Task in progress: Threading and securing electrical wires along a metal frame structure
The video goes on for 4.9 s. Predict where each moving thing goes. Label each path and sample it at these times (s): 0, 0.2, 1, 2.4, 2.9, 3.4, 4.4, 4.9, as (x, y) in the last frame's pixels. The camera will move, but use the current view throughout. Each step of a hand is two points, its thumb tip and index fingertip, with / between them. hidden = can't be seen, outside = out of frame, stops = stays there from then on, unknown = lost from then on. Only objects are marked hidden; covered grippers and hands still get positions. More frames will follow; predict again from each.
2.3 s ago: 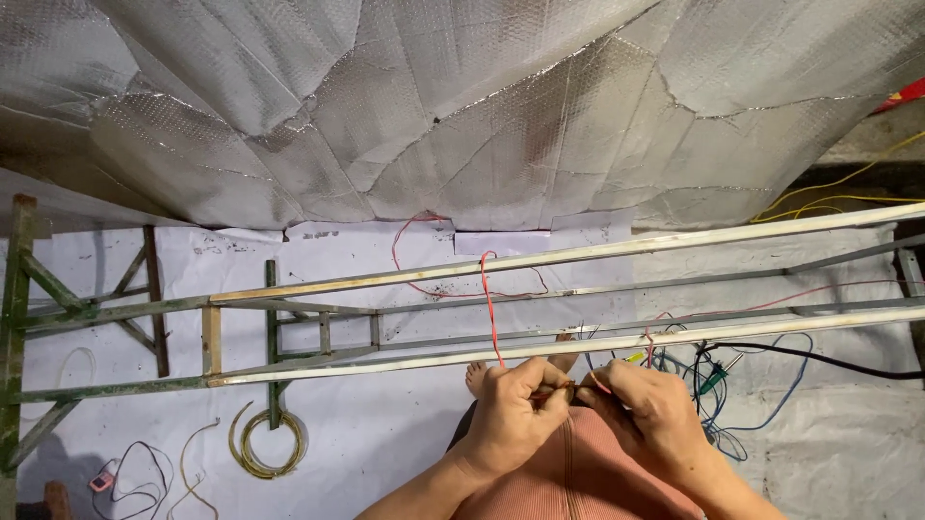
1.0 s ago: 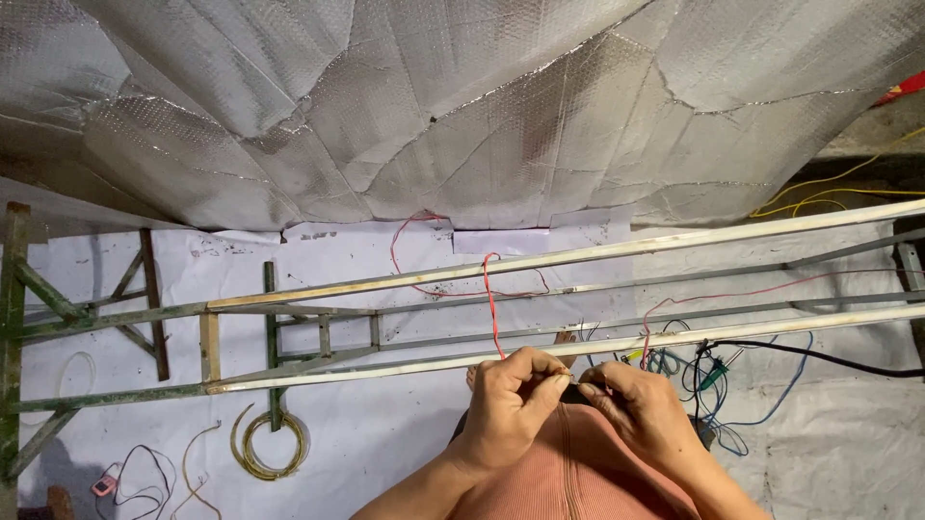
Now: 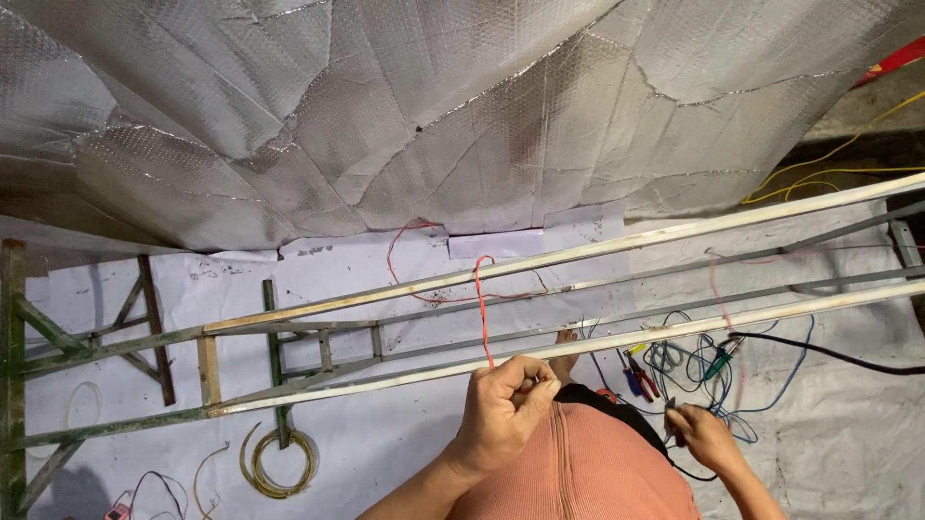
red electrical wire: (483, 311) (499, 302) (491, 312) (450, 323) (456, 321) (463, 334) (455, 303) (491, 278)
left hand: (556, 381)/(552, 392) (563, 379)/(559, 388) (533, 398)/(530, 404) (476, 408)/(473, 419) (477, 397)/(484, 403) (505, 403)/(527, 407) (5, 472)/outside (60, 409)/(65, 404)
right hand: (667, 415)/(672, 436) outside/(676, 514) (613, 455)/(619, 400) unknown

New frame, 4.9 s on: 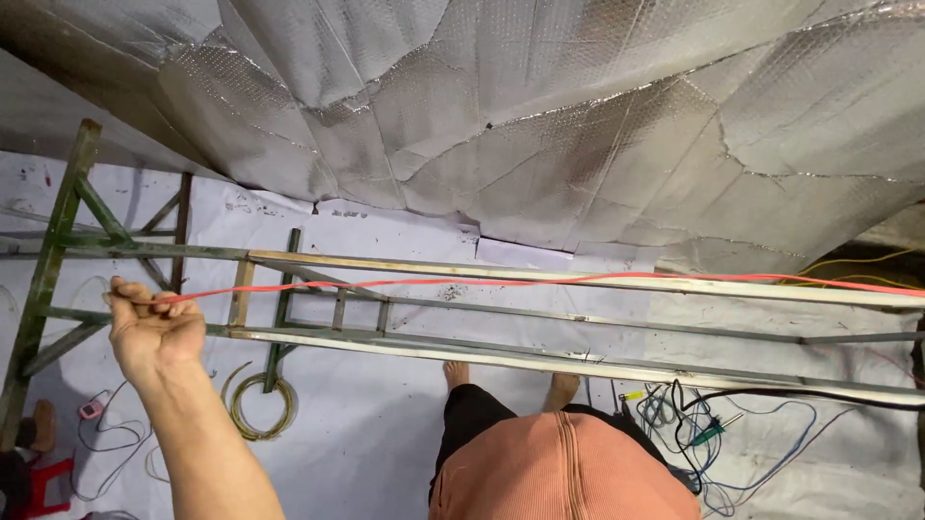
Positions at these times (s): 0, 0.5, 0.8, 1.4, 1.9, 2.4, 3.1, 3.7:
red electrical wire: (535, 282) (462, 287) (437, 283) (367, 272) (369, 265) (390, 264) stops
left hand: (111, 286)/(118, 283) (154, 269)/(160, 264) (124, 269)/(128, 265) (89, 306)/(93, 309) (275, 253)/(253, 228) (340, 263)/(341, 263) (319, 263)/(320, 263) (334, 265)/(342, 248)
right hand: (845, 319)/(847, 296) (706, 310)/(698, 302) (699, 309)/(681, 287) (592, 287)/(573, 275) (565, 289)/(535, 278) (547, 288)/(540, 275) (526, 278)/(534, 276) (527, 279)/(537, 276)

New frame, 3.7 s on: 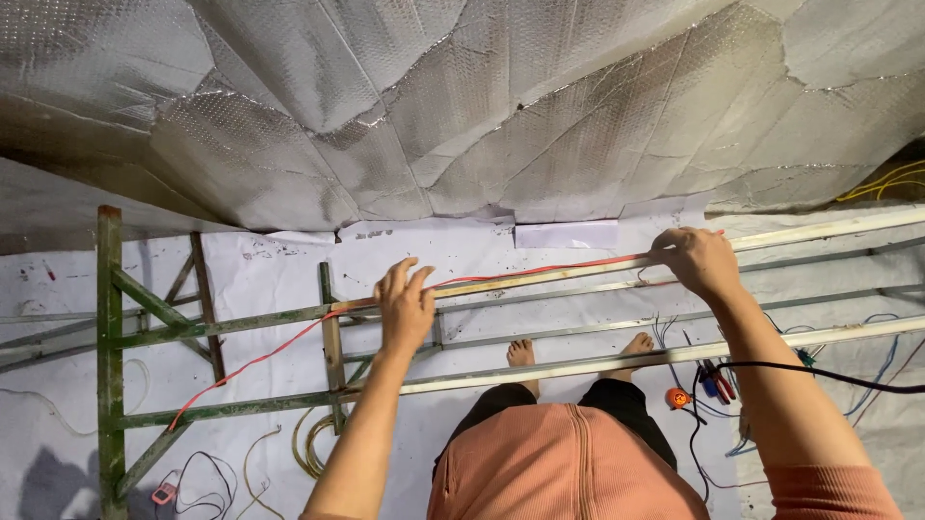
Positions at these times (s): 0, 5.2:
red electrical wire: (484, 279) (724, 321)
left hand: (430, 292)/(434, 272) (912, 405)/(917, 380)

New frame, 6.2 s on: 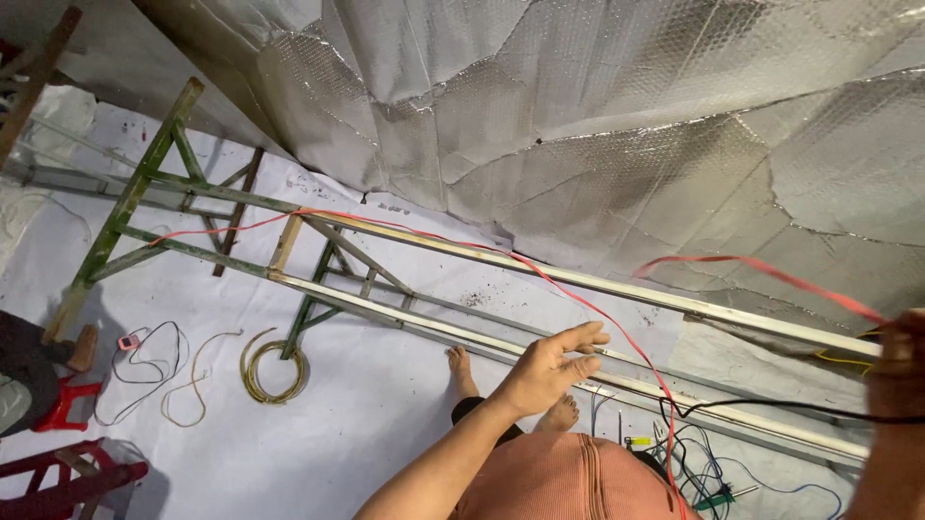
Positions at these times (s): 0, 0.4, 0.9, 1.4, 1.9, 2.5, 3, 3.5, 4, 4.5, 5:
red electrical wire: (614, 325) (610, 320) (607, 323) (619, 341) (614, 346) (594, 341) (523, 330) (509, 316) (502, 303) (541, 241) (554, 260)
left hand: (598, 363)/(604, 328) (506, 301)/(508, 290) (351, 301)/(319, 298) (297, 301)/(285, 296) (280, 321)/(259, 304) (273, 311)/(258, 297) (261, 329)/(247, 316) (367, 302)/(364, 270) (434, 350)/(456, 336) (393, 332)/(409, 331) (323, 317)/(333, 312)
right hand: (906, 350)/(904, 329) (701, 391)/(674, 370) (723, 414)/(693, 411) (757, 442)/(748, 462) (751, 414)/(729, 406) (635, 374)/(635, 369) (597, 377)/(599, 370) (549, 365)/(550, 357) (492, 343)/(502, 349) (560, 272)/(556, 280) (584, 280)/(578, 284)

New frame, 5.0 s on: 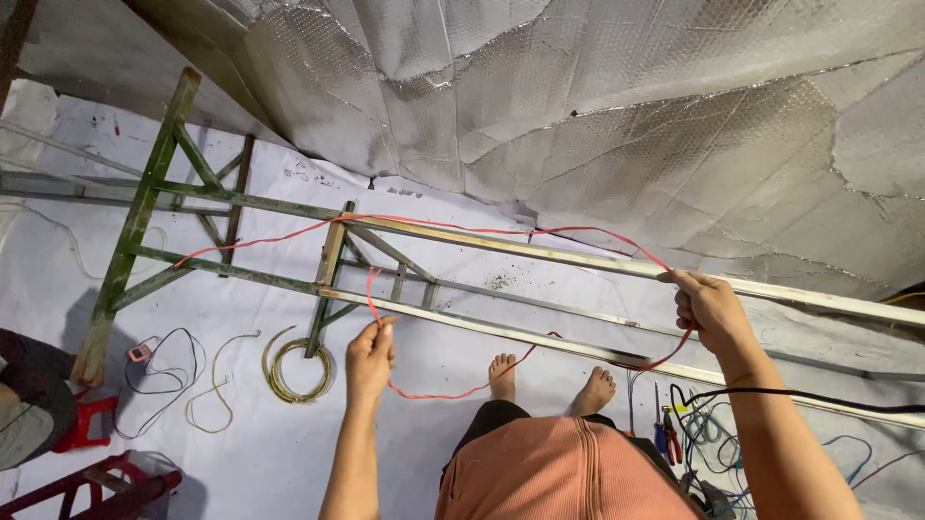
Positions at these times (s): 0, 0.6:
red electrical wire: (643, 253) (720, 273)
left hand: (387, 331)/(395, 323) (285, 344)/(291, 327)
right hand: (676, 272)/(663, 276) (740, 278)/(734, 278)

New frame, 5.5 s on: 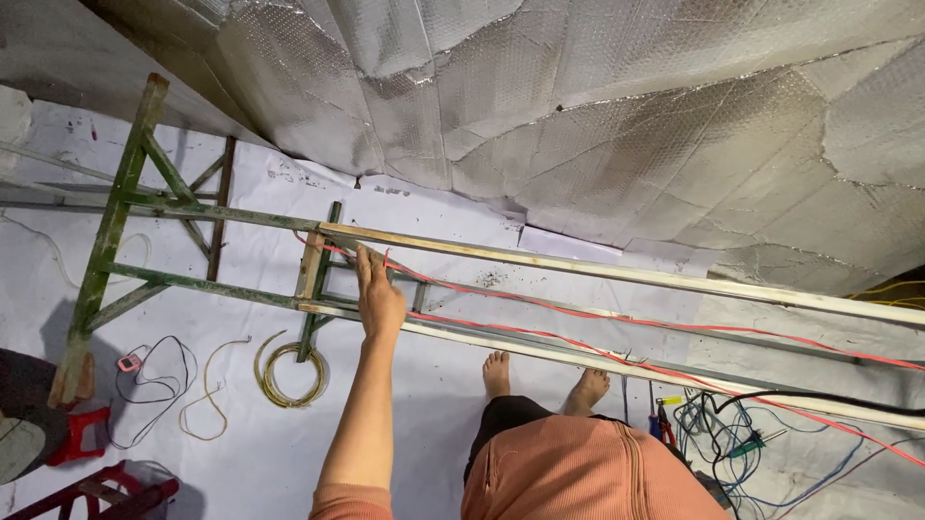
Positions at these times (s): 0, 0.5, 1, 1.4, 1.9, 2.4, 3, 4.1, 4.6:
red electrical wire: (622, 319) (606, 330) (598, 361) (527, 395) (551, 394) (644, 413) (710, 445) (707, 462) (728, 475)
left hand: (388, 289)/(373, 254) (305, 344)/(287, 312) (307, 394)/(305, 369) (377, 345)/(389, 343) (432, 358)/(450, 365) (663, 450)/(668, 461) (744, 502)/(743, 504) outside outside

